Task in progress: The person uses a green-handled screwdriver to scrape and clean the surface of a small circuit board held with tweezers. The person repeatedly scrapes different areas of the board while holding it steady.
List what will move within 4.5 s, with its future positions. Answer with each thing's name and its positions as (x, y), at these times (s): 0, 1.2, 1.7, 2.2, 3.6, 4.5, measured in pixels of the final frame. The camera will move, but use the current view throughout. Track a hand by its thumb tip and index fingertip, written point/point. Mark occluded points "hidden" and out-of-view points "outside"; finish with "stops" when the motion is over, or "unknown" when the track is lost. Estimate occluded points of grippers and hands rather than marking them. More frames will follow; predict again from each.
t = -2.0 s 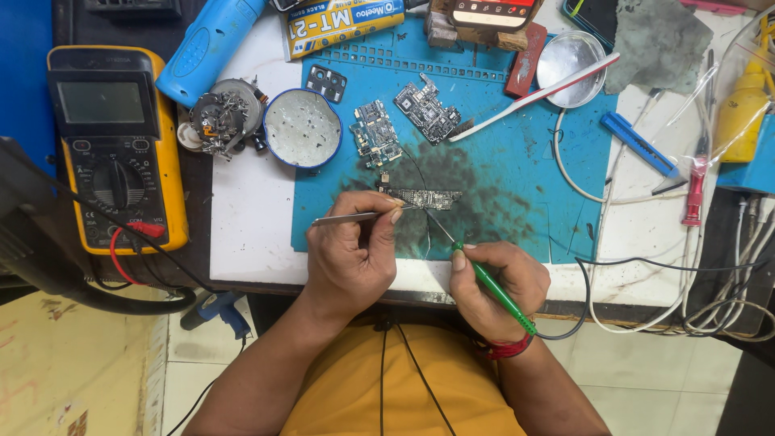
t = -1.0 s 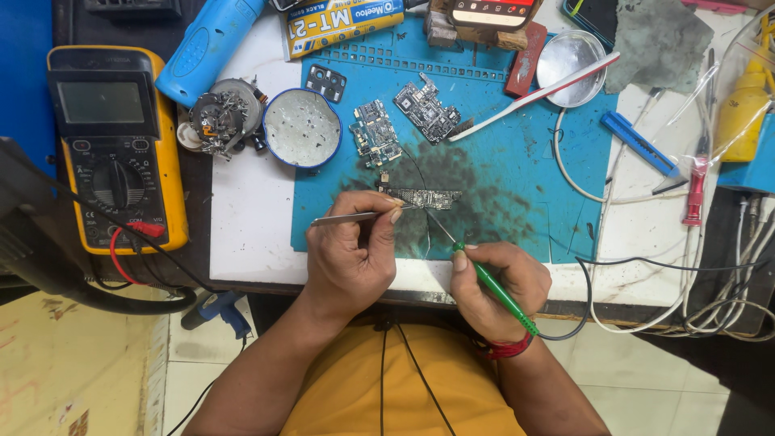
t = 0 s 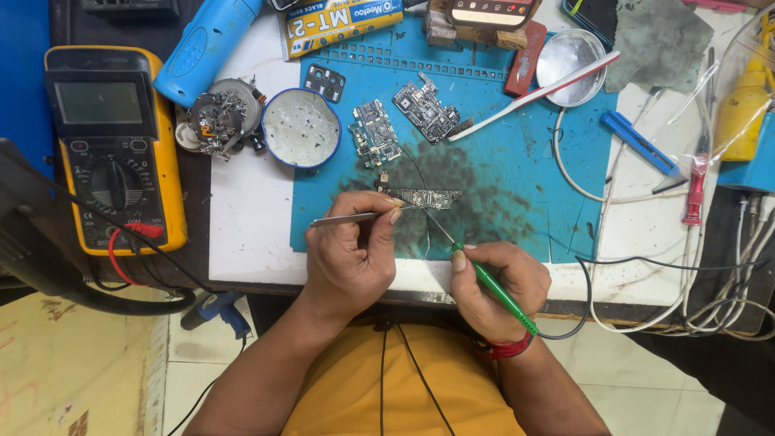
green-handled screwdriver: (484, 275) (485, 275) (485, 275) (485, 275) (465, 267) (523, 283)
right hand: (462, 253)/(472, 252) (462, 253)/(474, 252) (460, 253)/(473, 252) (460, 253)/(473, 252) (447, 248)/(451, 223) (508, 262)/(510, 250)

